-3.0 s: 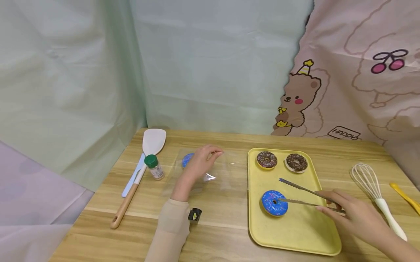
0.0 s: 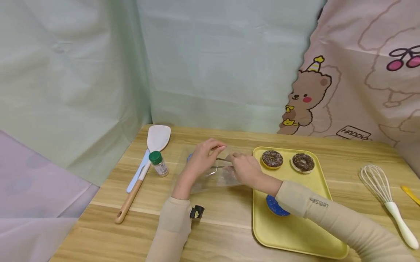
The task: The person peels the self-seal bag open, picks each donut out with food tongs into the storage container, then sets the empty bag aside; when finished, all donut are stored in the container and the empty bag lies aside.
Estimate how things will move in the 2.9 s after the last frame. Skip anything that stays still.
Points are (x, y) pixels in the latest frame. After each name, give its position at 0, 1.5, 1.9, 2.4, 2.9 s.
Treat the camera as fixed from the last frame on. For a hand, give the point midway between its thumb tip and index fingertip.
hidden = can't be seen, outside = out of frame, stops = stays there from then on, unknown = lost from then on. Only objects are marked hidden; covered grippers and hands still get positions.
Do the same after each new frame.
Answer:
metal food tongs: (224, 162) (277, 172) (305, 181) (343, 201) (358, 222)
blue sprinkled donut: (190, 158) (247, 166) (273, 168) (307, 181) (319, 198)
left hand: (218, 148) (225, 157) (225, 159) (226, 160) (215, 170)
right hand: (219, 165) (275, 177) (305, 187) (345, 211) (358, 231)

